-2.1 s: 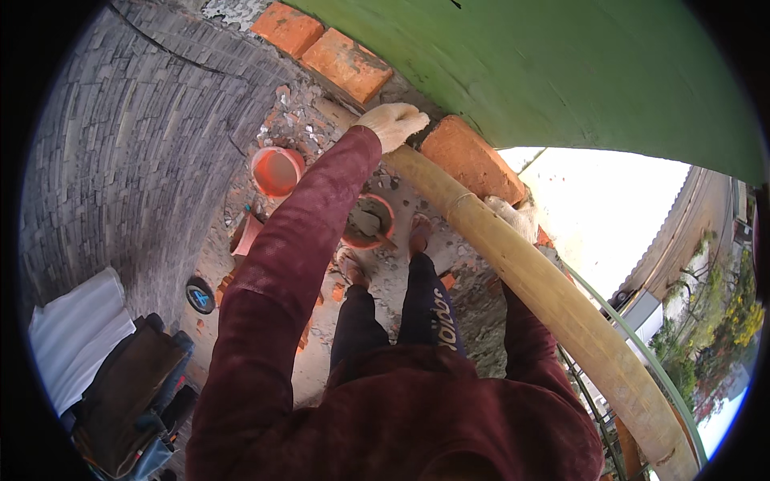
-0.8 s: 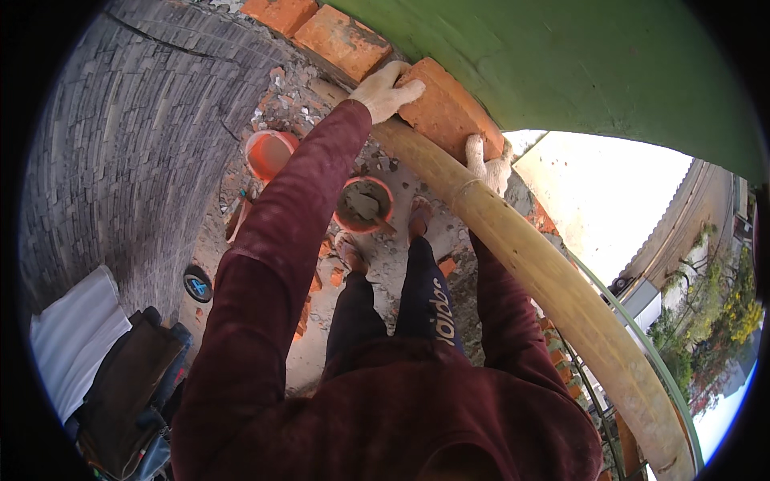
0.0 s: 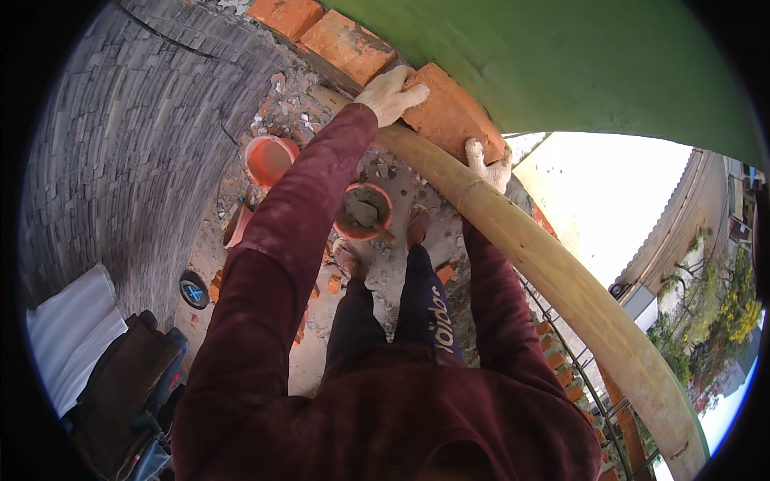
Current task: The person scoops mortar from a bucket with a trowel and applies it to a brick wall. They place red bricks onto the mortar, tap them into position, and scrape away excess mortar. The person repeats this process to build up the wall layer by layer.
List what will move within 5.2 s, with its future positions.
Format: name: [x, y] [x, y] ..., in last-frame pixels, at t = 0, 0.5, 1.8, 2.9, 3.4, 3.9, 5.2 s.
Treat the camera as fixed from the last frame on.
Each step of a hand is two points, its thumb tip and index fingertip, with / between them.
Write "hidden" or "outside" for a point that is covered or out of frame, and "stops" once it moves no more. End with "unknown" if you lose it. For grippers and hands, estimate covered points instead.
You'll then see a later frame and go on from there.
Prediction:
red clay brick: [452, 114] [508, 151] [413, 243] [338, 144] [338, 144] [368, 159] [494, 197]
left hand: [428, 89]/[413, 78] [378, 112]/[385, 128] [330, 92]/[344, 96] [329, 86]/[340, 87] [319, 92]/[333, 95] [360, 162]/[348, 157] [347, 133]/[352, 125]
right hand: [470, 141]/[496, 137] [538, 192]/[560, 182] [431, 248]/[446, 244] [360, 117]/[369, 111] [363, 135]/[374, 127] [381, 163]/[388, 165] [510, 265]/[514, 253]

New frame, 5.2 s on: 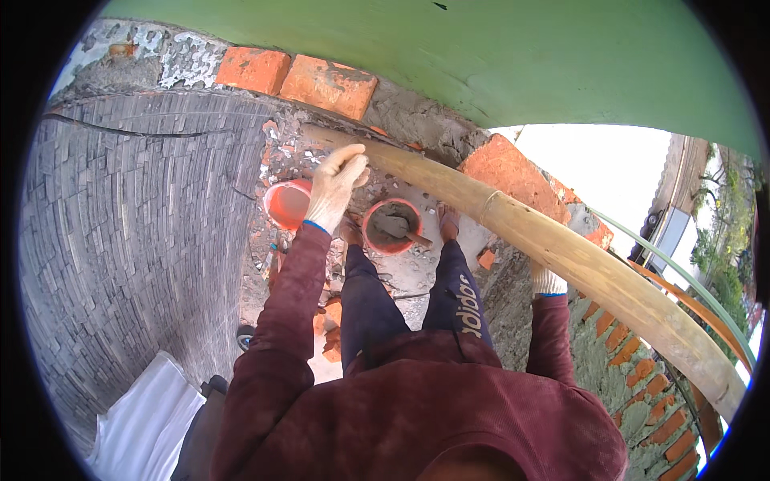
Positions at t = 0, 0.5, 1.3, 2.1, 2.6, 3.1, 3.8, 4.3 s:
red clay brick: [514, 179] [462, 136] [426, 118] [434, 121] [441, 123] [441, 125] [440, 127] [433, 123]
left hand: [362, 165]/[363, 155] [414, 129]/[406, 124] [392, 122]/[377, 114] [401, 125]/[386, 119] [415, 99]/[394, 91] [414, 94]/[398, 90] [413, 94]/[396, 88] [365, 132]/[346, 119]
right hand: [545, 240]/[546, 226] [498, 161]/[492, 144] [466, 135]/[472, 142] [475, 140]/[489, 161] [482, 132]/[487, 143] [481, 131]/[485, 142] [472, 128]/[483, 144] [466, 214]/[467, 216]

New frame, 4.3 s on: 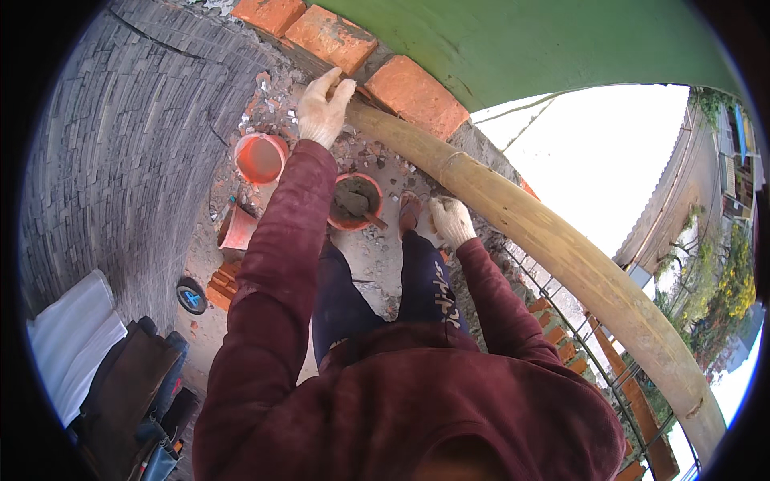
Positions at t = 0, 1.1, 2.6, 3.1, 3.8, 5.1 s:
steel trowel with wooden handle: [357, 206] [408, 216] [435, 97] [432, 93] [433, 101] [445, 240]
left hand: [350, 88]/[337, 75] [324, 264]/[307, 241] [384, 140]/[401, 101] [381, 142]/[401, 102] [378, 142]/[401, 100] [336, 285]/[328, 266]
right hand: [429, 201]/[430, 205] [428, 266]/[442, 259] [441, 139]/[448, 112] [447, 134]/[449, 111] [442, 131]/[448, 108] [452, 256]/[460, 242]

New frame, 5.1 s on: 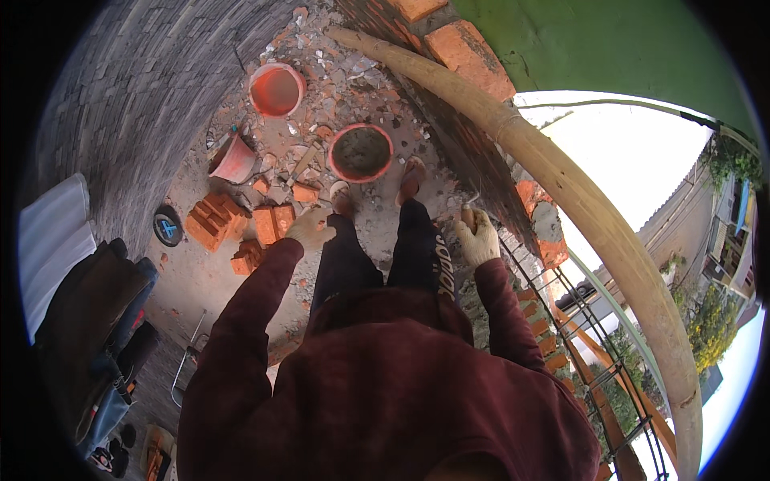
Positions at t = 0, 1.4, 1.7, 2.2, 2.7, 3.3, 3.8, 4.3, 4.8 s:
steel trowel with wooden handle: [466, 202] [406, 179] [389, 135] [375, 144] [295, 84] [285, 94] [353, 112] [379, 127] [387, 125]
orange bucket of mortar: [361, 153] [361, 153] [373, 148] [363, 146] [363, 146] [363, 146] [363, 146] [363, 146] [360, 132]
left hand: [336, 228]/[329, 208] [337, 155]/[326, 151] [356, 146]/[350, 149] [283, 125]/[289, 127] [395, 220]/[395, 222] [390, 211]/[391, 212] [369, 195]/[371, 199] [339, 139]/[339, 144] [341, 112]/[343, 107]
right hand: [462, 222]/[471, 211] [415, 215]/[422, 204] [408, 162]/[408, 152] [382, 180]/[386, 166] [300, 100]/[304, 90] [306, 107]/[308, 102] [383, 142]/[381, 123] [413, 147]/[400, 131] [403, 144]/[396, 129]

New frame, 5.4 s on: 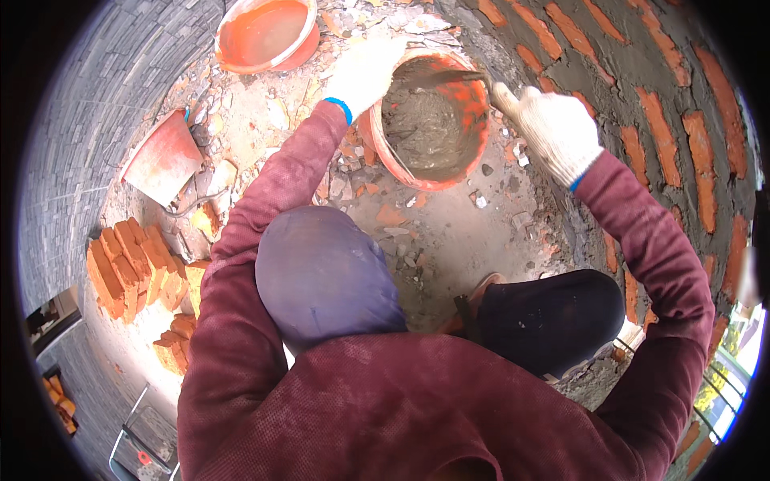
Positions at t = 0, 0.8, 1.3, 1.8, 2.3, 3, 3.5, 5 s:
steel trowel with wooden handle: [450, 78] [482, 133] [411, 170] [442, 119] [454, 153] [475, 113] [438, 63] [423, 180]
orange bucket of mortar: [430, 119] [443, 142] [416, 125] [428, 121] [438, 126] [438, 122] [417, 114] [428, 131]
left hand: [389, 62]/[404, 45] [432, 88]/[445, 75] [370, 73]/[380, 57] [376, 71]/[386, 51] [404, 63]/[416, 47] [400, 56]/[405, 44] [365, 55]/[374, 46] [390, 66]/[401, 48]
right hand: [521, 120]/[503, 95] [517, 164]/[504, 143] [458, 207]/[445, 188] [509, 161]/[486, 170] [486, 162]/[502, 166] [509, 149]/[507, 137] [467, 93]/[473, 91] [454, 195]/[452, 190]

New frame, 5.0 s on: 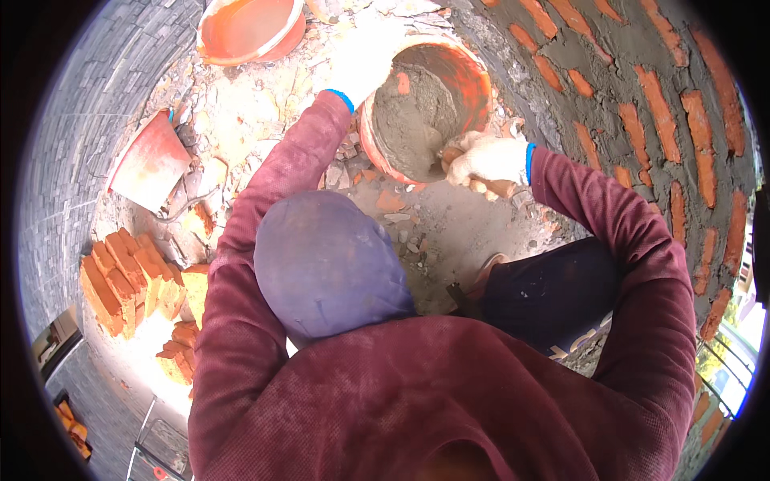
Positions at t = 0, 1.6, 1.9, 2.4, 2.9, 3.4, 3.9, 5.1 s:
steel trowel with wooden handle: [423, 159] [502, 175] [514, 185] [508, 184] [502, 176] [688, 210] [755, 240] [501, 191]
orange bucket of mortar: [425, 109] [502, 164] [519, 169] [528, 166] [521, 154] [506, 141] [508, 143] [531, 178]
left hand: [382, 45]/[393, 27] [507, 90]/[499, 105] [524, 96]/[512, 112] [538, 101]/[526, 104] [513, 78]/[508, 95] [497, 62]/[493, 79] [499, 67]/[496, 82] [558, 125]/[539, 130]
right hand: [457, 172]/[453, 167] [509, 230]/[509, 221] [523, 224]/[527, 223] [535, 227]/[531, 220] [514, 237]/[511, 228] [683, 326]/[682, 310] [737, 322]/[750, 305] [521, 230]/[518, 220]

